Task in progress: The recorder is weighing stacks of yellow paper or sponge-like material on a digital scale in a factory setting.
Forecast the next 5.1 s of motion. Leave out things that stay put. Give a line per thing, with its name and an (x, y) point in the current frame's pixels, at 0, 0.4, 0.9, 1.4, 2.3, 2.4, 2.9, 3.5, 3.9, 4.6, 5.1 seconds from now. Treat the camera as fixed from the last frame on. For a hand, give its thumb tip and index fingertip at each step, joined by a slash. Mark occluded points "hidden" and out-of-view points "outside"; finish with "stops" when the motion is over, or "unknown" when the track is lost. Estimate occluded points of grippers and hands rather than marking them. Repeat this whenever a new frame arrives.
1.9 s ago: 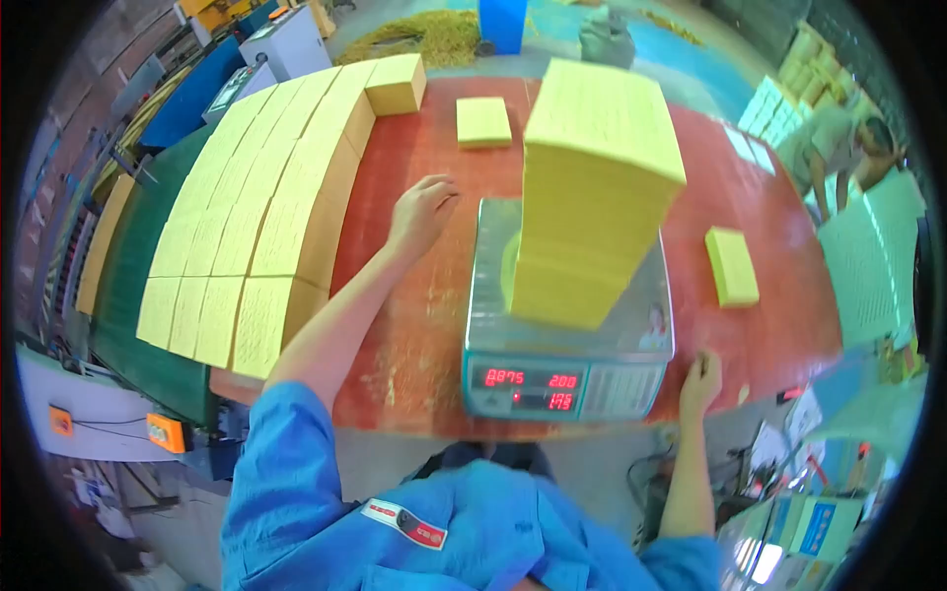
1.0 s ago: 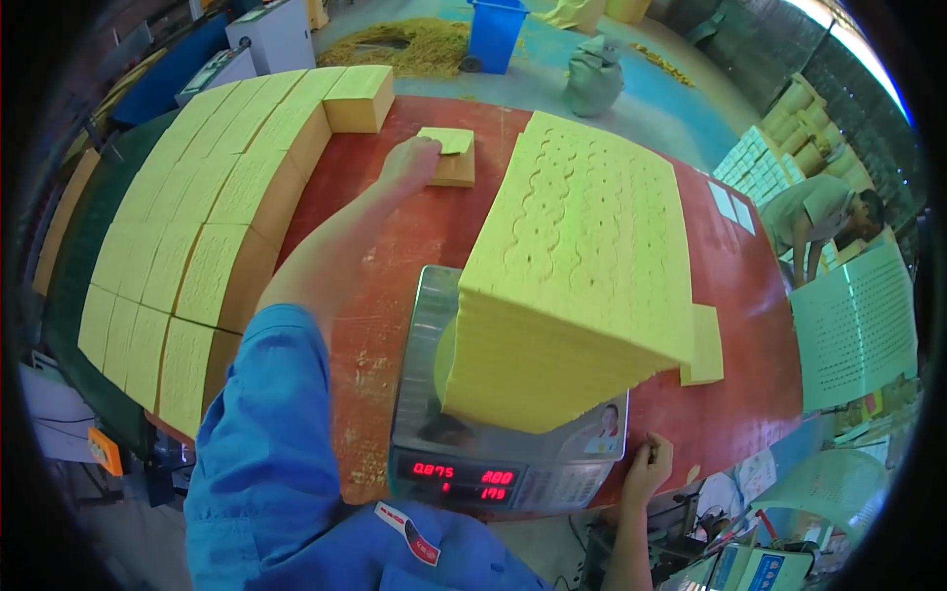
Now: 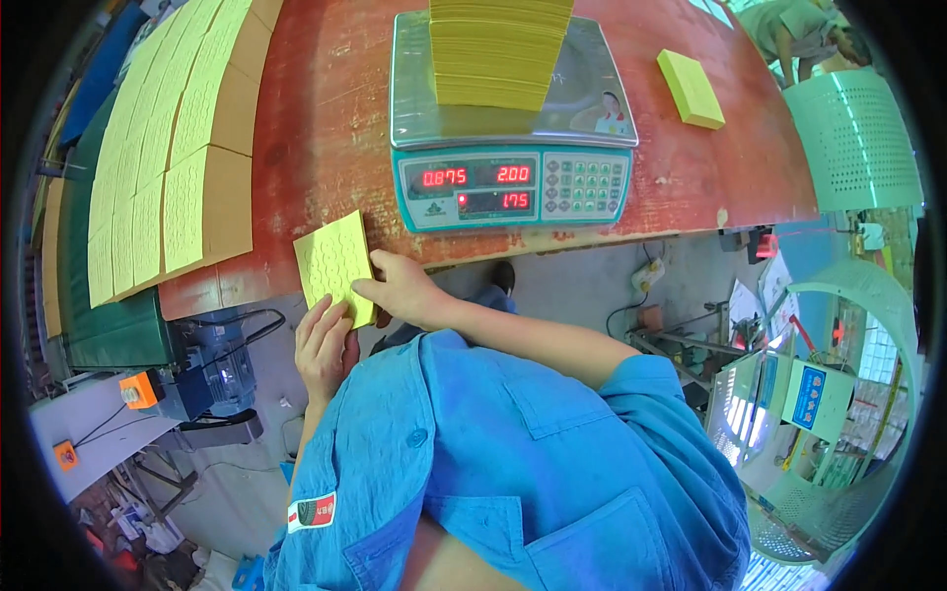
tall yellow paper stack: (496, 52) (496, 52) (496, 52) (496, 52) (496, 52) (496, 52) (496, 52) (404, 29) (419, 29) (694, 169) (700, 176)
thin bunch of yellow paper sheets: (334, 269) (304, 160) outside outside hidden hidden hidden hidden hidden hidden hidden
left hand: (350, 328)/(346, 318) (251, 202)/(271, 189) outside outside outside (206, 30)/(207, 23) outside outside outside (676, 150)/(680, 162) (676, 149)/(672, 134)
right hand: (356, 285)/(359, 277) (372, 200)/(371, 170) outside outside outside (678, 9)/(669, 1) outside (556, 27)/(527, 34) (540, 162)/(510, 161) (805, 211)/(786, 206) (785, 196)/(773, 195)

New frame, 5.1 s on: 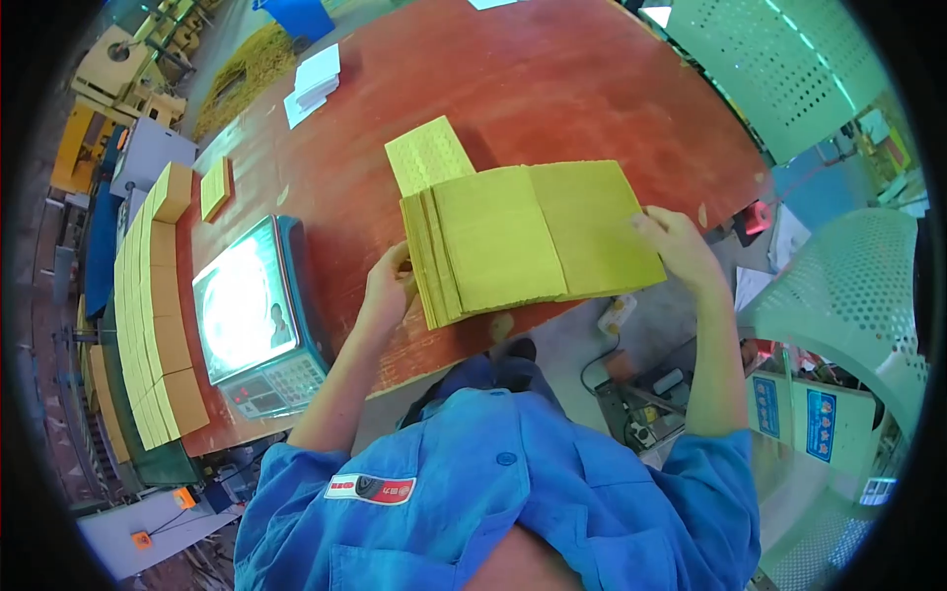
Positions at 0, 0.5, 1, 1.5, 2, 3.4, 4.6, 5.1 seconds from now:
tall yellow paper stack: (530, 239) (565, 189) (584, 167) (606, 152) (560, 69) (651, 24) outside outside
left hand: (424, 262)/(423, 242) (435, 199)/(460, 177) (452, 157)/(479, 137) (514, 147)/(514, 121) (521, 13)/(515, 30) outside/(624, 6) (185, 405)/(190, 406) (150, 415)/(157, 414)
right hand: (632, 225)/(627, 224) (709, 196)/(665, 179) (708, 198)/(679, 175) (689, 189)/(673, 169) (648, 98)/(612, 88) (608, 93)/(618, 95) (378, 170)/(371, 164) (266, 459)/(249, 450)

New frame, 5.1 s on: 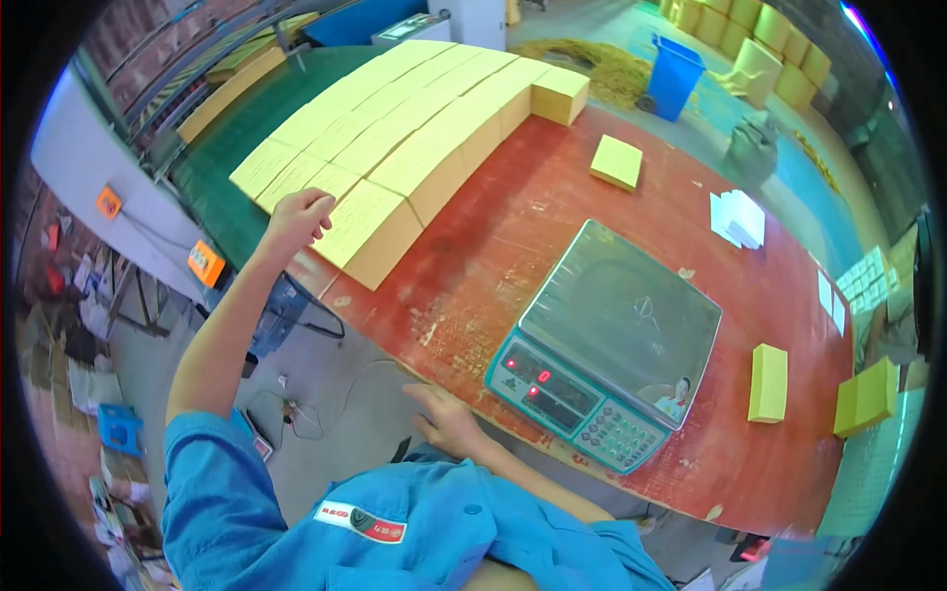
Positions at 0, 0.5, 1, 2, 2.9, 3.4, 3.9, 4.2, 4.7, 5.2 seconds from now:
yellow paper block: (559, 95) (559, 95) (563, 107) (423, 349) (642, 306) (638, 315) stops
yellow paper block: (367, 233) (367, 233) (367, 233) (367, 233) (367, 233) (372, 255) (355, 311) (349, 322) (521, 298) (695, 250)
left hand: (331, 202)/(334, 210) (540, 93)/(533, 83) (592, 100)/(584, 79) (422, 380)/(422, 316) (520, 312)/(560, 349) (376, 278)/(380, 226) (317, 330)/(341, 331) (324, 333)/(346, 321) (438, 266)/(488, 237) (703, 186)/(690, 209)
right hand: (418, 415)/(410, 388) (425, 384)/(433, 359) (437, 386)/(449, 369) (426, 406)/(413, 385) (639, 351)/(661, 300) (471, 327)/(483, 266) (380, 330)/(407, 300) (362, 354)/(399, 326) (604, 362)/(581, 347) (729, 285)/(703, 289)

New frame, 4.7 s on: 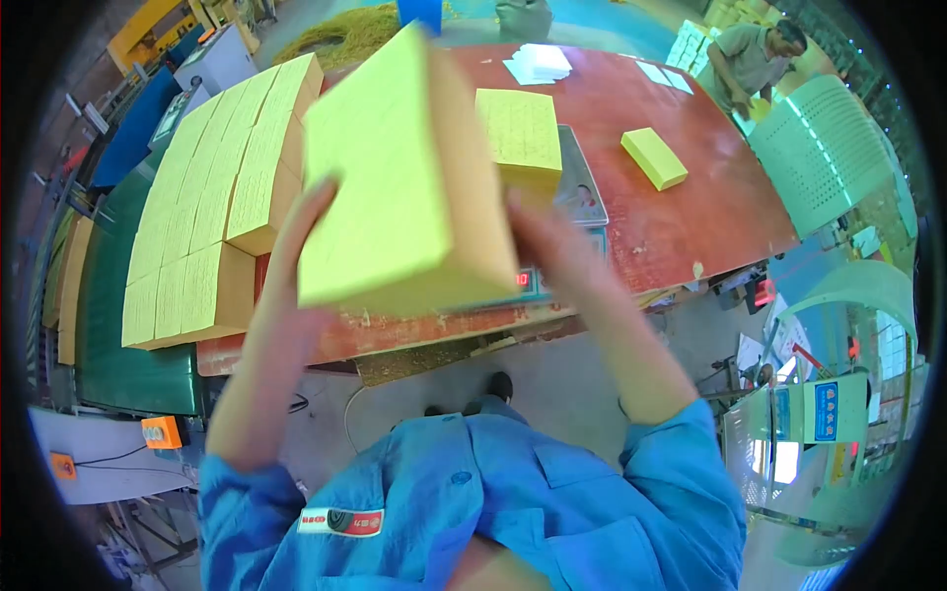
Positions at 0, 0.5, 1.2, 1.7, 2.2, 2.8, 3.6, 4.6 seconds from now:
yellow paper block: (402, 185) (494, 84) stops
small pad of yellow paper: (406, 86) (406, 86) (406, 86) (406, 86) (406, 86) (406, 86) (406, 86) (355, 280)
left hand: (325, 214)/(346, 174) (482, 37)/(485, 65) (436, 49)/(463, 70) (412, 110)/(424, 109) unknown
right hand: (502, 198)/(478, 210) (554, 94)/(537, 113) (569, 115)/(561, 114) (543, 102)/(526, 94) (644, 223)/(643, 206) (647, 224)/(646, 207) (657, 232)/(655, 214) (648, 223)/(648, 207)

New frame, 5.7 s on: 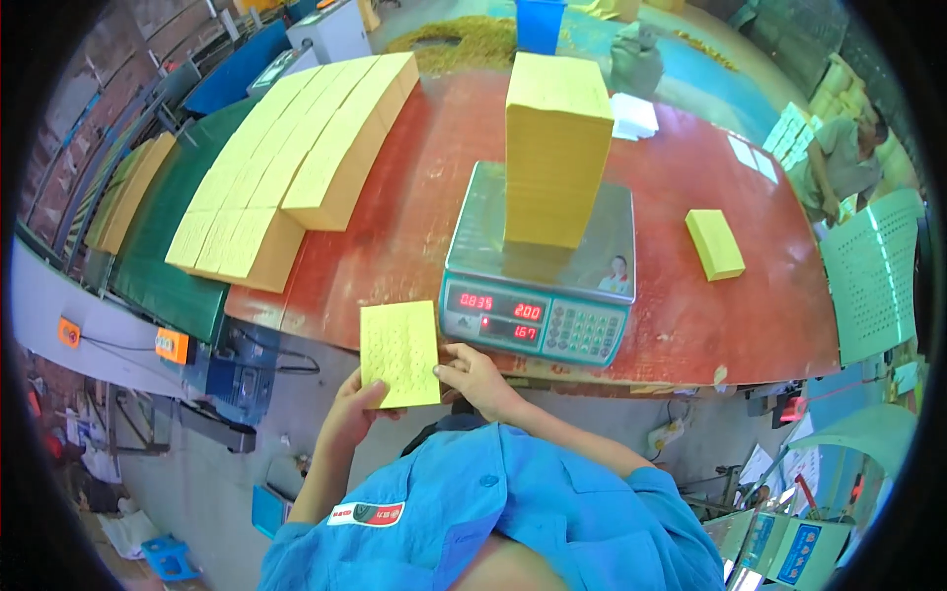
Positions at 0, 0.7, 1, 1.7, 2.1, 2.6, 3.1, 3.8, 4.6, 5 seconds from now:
small pad of yellow paper: (400, 353) (560, 66) (563, 75) (555, 80) (555, 80) (555, 80) (555, 80) (555, 80) (555, 80) hidden
left hand: (382, 382)/(391, 363) (517, 57)/(510, 77) (519, 69)/(511, 92) (420, 117)/(436, 126) (368, 316)/(356, 292) (365, 319)/(353, 294) (456, 188)/(463, 168) (513, 32)/(510, 27) (532, 74)/(534, 74) (493, 62)/(501, 75)
right hand: (438, 363)/(434, 354) (605, 74)/(603, 80) (605, 83)/(603, 88) (654, 156)/(646, 153) (677, 317)/(677, 304) (673, 321)/(672, 308) (675, 327)/(675, 317) (675, 327)/(676, 316) (678, 342)/(680, 329) (710, 356)/(711, 343)

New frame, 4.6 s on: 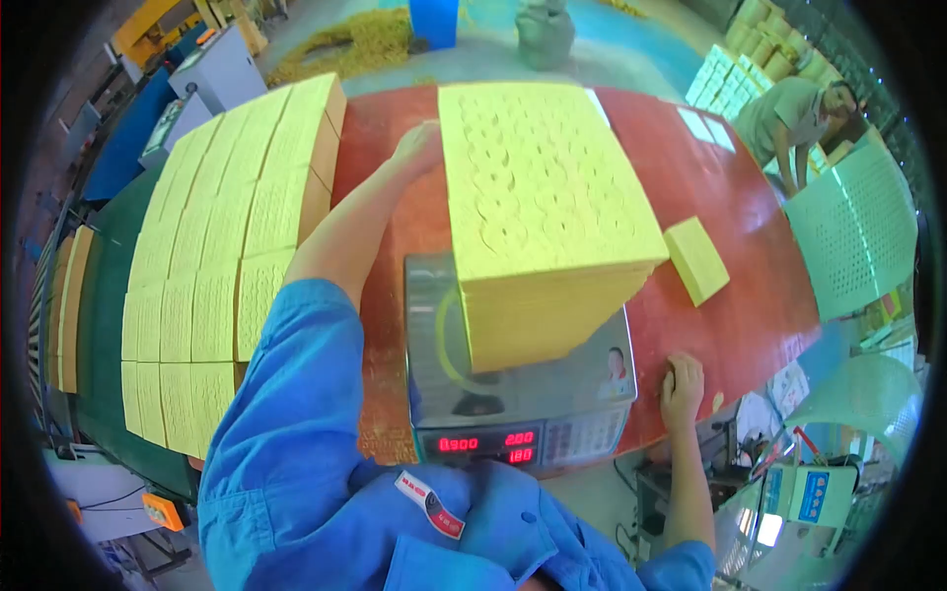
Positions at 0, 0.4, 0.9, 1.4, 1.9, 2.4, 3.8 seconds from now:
yellow paper block: (525, 343) (525, 343) (546, 389) (525, 394) (761, 358) (796, 258) (808, 229)
yellow paper block: (547, 288) (547, 288) (536, 341) (502, 321) (778, 327) (805, 226) (829, 208)
left hand: (442, 82)/(444, 80) (385, 73)/(398, 84) (570, 165)/(506, 130) (373, 184)/(409, 181) (677, 309)/(653, 244) (774, 191)/(757, 194) (283, 326)/(265, 315)
right hand: (673, 373)/(673, 359) (706, 377)/(706, 364) (646, 181)/(621, 178) (544, 423)/(520, 415) (718, 371)/(694, 352) (762, 242)/(753, 252) (746, 266)/(742, 252)

